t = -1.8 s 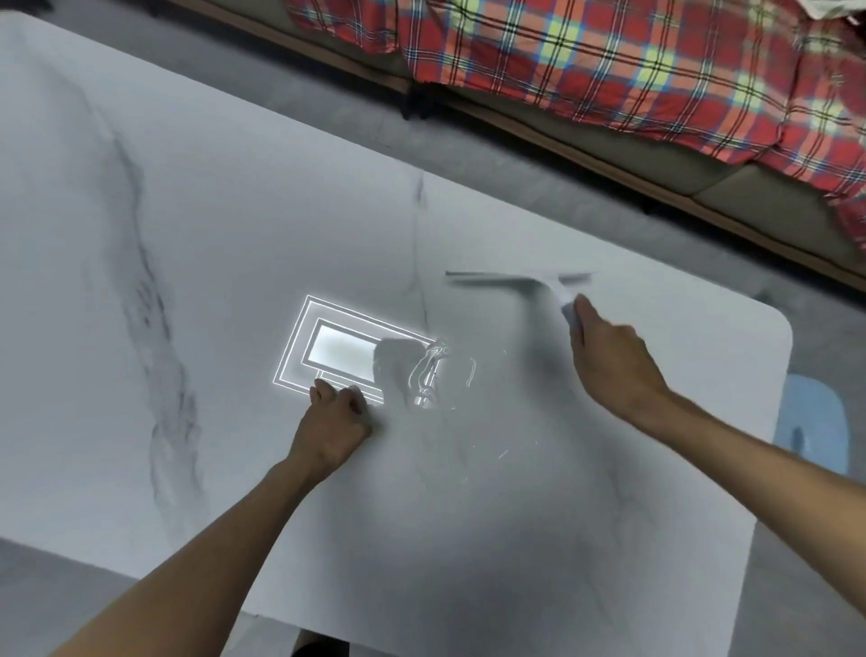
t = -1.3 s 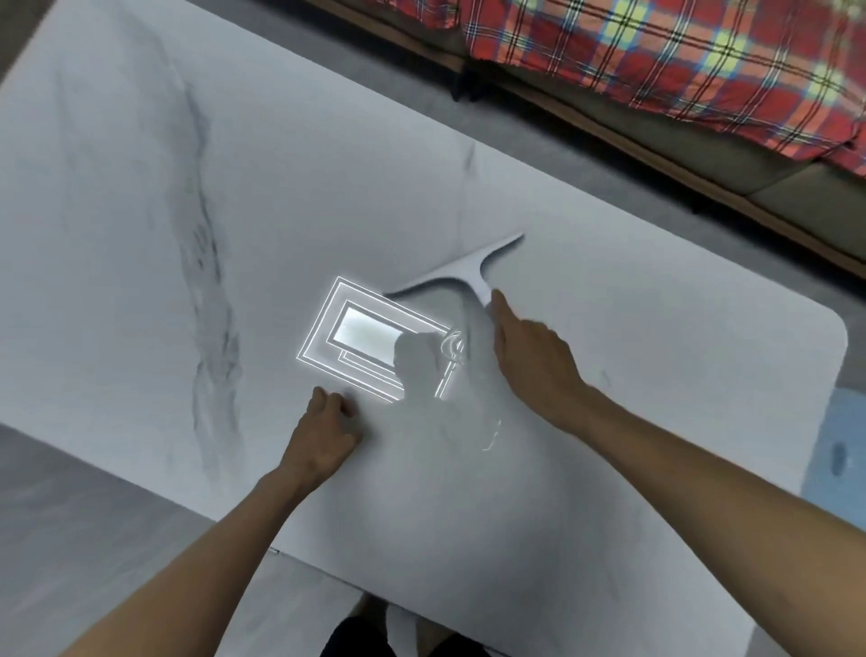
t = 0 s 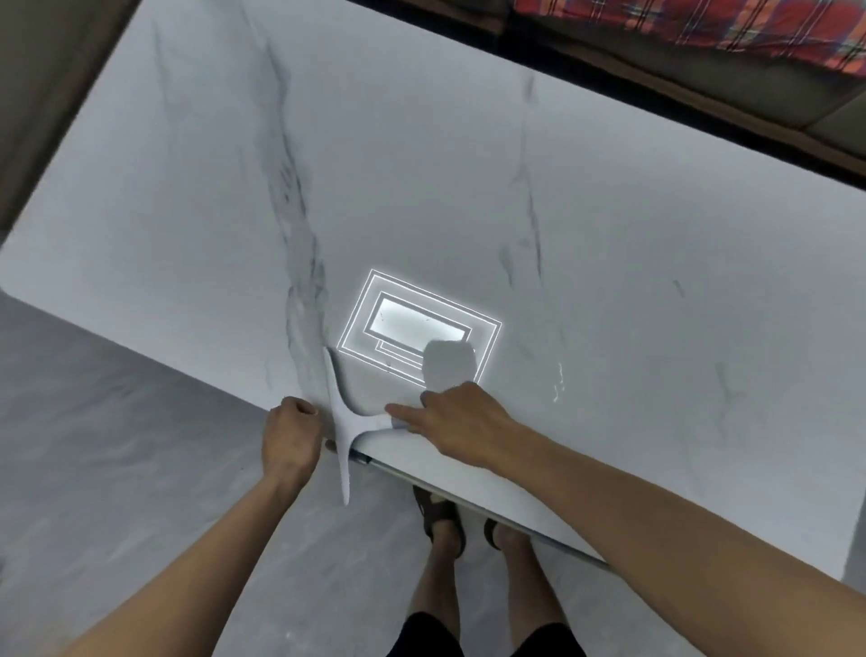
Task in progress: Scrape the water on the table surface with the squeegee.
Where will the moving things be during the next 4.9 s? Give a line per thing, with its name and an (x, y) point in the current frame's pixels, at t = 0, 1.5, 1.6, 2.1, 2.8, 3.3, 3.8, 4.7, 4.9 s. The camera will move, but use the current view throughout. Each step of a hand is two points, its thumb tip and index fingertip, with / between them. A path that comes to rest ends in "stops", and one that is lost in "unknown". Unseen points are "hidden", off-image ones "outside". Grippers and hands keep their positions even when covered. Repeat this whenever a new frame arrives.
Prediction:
white plastic squeegee: (349, 425) (600, 484) (661, 500) (653, 551) (582, 553) (546, 468) (794, 416) (719, 152) (737, 220)
left hand: (305, 418)/(312, 418) (523, 507)/(524, 488) (556, 518)/(551, 498) (571, 547)/(566, 525) (493, 523)/(491, 516) (502, 526)/(496, 514) (605, 486)/(606, 481) (592, 314)/(574, 300) (591, 317)/(574, 300)
right hand: (421, 417)/(391, 401) (693, 524)/(668, 495) (752, 540)/(725, 510) (736, 580)/(711, 548) (661, 559)/(632, 532) (628, 473)/(606, 456) outside/(852, 451) (756, 221)/(748, 179) (803, 292)/(790, 244)

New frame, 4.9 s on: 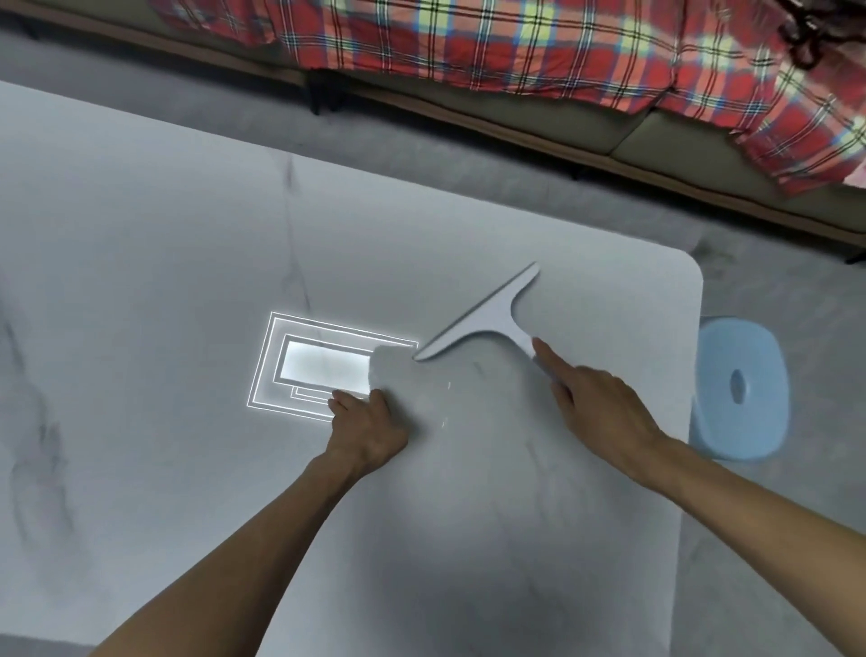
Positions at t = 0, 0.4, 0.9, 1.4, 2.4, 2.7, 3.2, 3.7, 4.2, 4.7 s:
white plastic squeegee: (494, 314) (560, 399) (504, 258) (533, 459) (632, 400) (592, 244) (646, 399) (696, 320) (735, 327) (600, 415)
left hand: (380, 431)/(371, 406) (388, 453)/(384, 437) (388, 480)/(386, 461) (394, 496)/(392, 470) (458, 447)/(454, 426) (466, 453)/(456, 418) (479, 467)/(471, 443) (487, 465)/(473, 440) (477, 479)/(478, 467) (431, 596)/(433, 565)
right hand: (562, 386)/(543, 337) (636, 446)/(604, 400) (518, 312)/(516, 269) (625, 518)/(594, 476) (681, 441)/(664, 392) (626, 288)/(611, 252) (697, 440)/(682, 393) (710, 377)/(705, 338) (741, 372)/(729, 335) (634, 489)/(626, 434)

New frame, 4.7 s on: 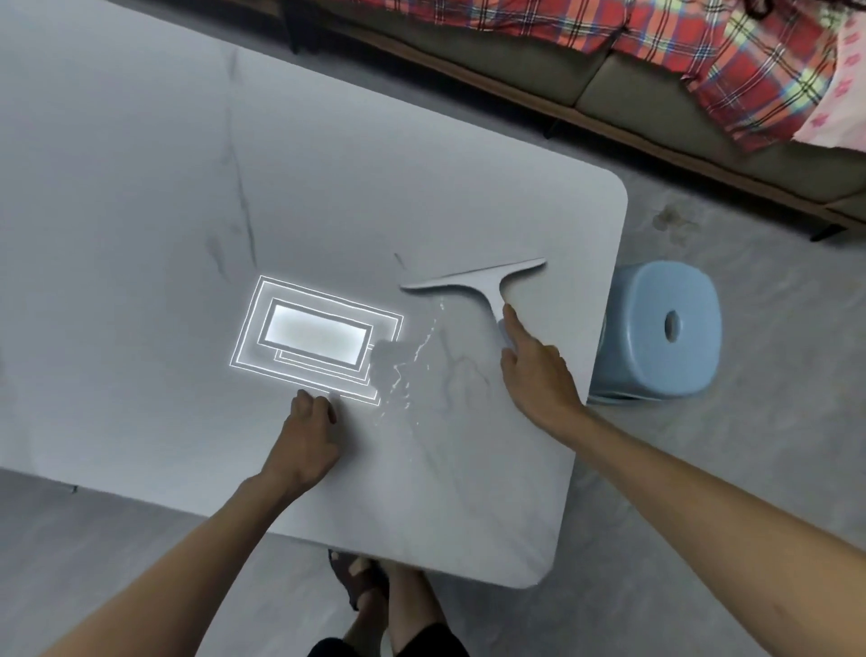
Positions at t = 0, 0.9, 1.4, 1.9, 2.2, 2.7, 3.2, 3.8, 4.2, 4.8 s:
white plastic squeegee: (486, 280) (359, 534) (325, 481) (511, 472) (375, 527) (467, 535) (468, 582) (554, 494) (629, 250) (570, 378)
left hand: (321, 444)/(328, 422) (255, 520)/(259, 510) (286, 536)/(286, 521) (325, 537)/(327, 518) (300, 542)/(305, 522) (354, 565)/(355, 539) (372, 570)/(369, 538) (403, 534)/(409, 515) (434, 471)/(431, 447) (458, 463)/(442, 438)
right hand: (510, 349)/(509, 301) (426, 580)/(406, 523) (398, 486)/(377, 461) (578, 515)/(561, 475) (446, 550)/(425, 513) (551, 565)/(528, 531) (552, 603)/(525, 567) (644, 543)/(619, 499) (640, 270)/(624, 262) (599, 444)/(597, 391)

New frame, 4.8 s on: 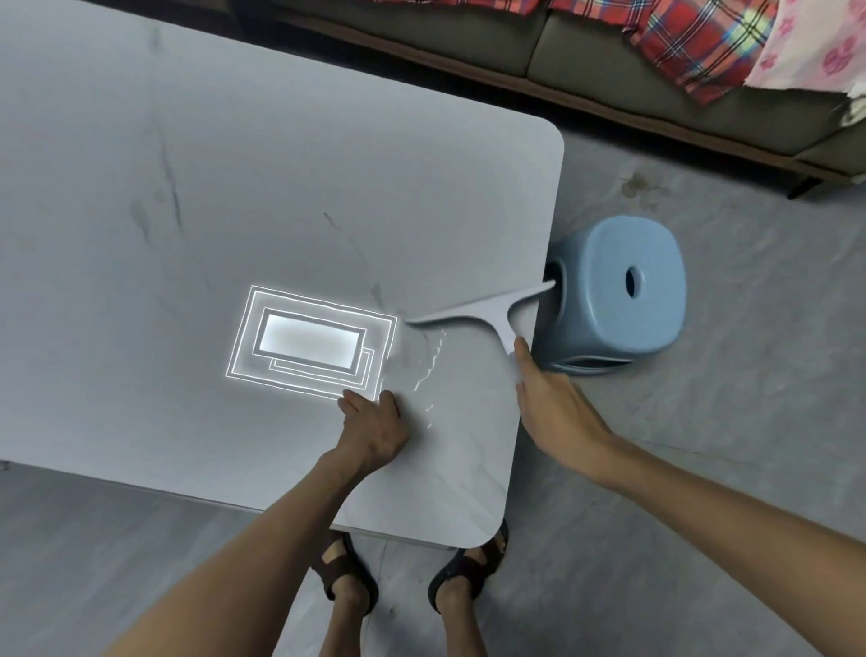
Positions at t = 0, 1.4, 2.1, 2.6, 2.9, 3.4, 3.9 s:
white plastic squeegee: (492, 310) (545, 436) (340, 515) (561, 495) (464, 555) (254, 526) (363, 425)
left hand: (392, 413)/(380, 394) (364, 528)/(366, 505) (326, 545)/(318, 526) (401, 553)/(401, 523) (378, 548)/(370, 534) (248, 551)/(235, 541) (308, 508)/(303, 499)
right hand: (526, 375)/(522, 322) (618, 505)/(593, 454) (420, 519)/(396, 486) (650, 528)/(618, 488) (543, 555)/(508, 524) (323, 500)/(297, 488) (453, 439)/(431, 415)

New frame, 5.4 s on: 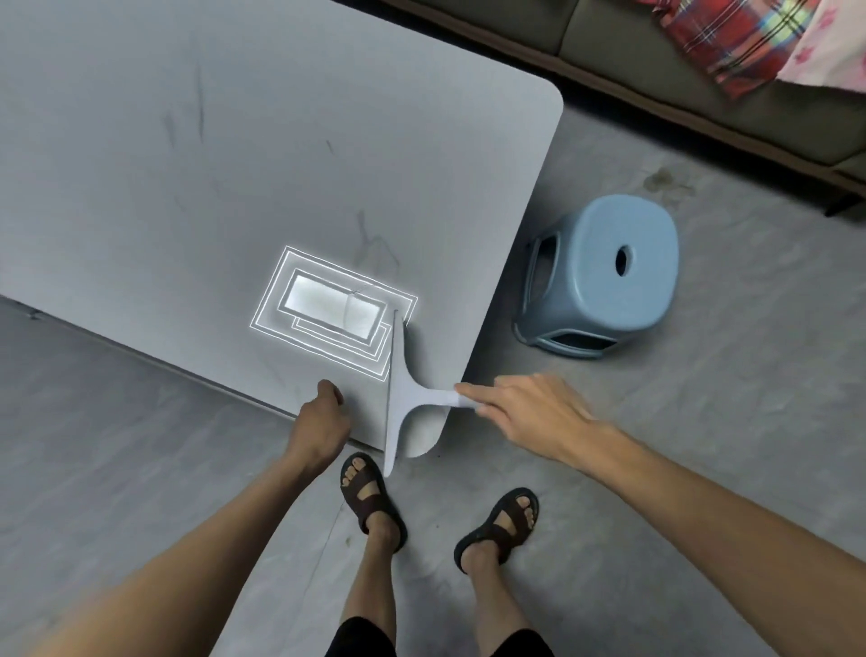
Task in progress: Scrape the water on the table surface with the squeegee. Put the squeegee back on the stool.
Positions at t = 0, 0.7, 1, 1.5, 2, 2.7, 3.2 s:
white plastic squeegee: (407, 394) (369, 387) (320, 354) (512, 348) (605, 288) (655, 221) (694, 205)
left hand: (337, 417)/(337, 404) (308, 413)/(308, 402) (296, 410)/(292, 399) (371, 385)/(363, 370) (598, 382)/(580, 382) (627, 305)/(608, 303) (620, 286)/(600, 281)
right hand: (477, 402)/(456, 380) (426, 372)/(403, 361) (381, 341)/(367, 333) (589, 375)/(574, 353) (574, 349)/(566, 357) (627, 265)/(630, 266) (653, 256)/(654, 258)

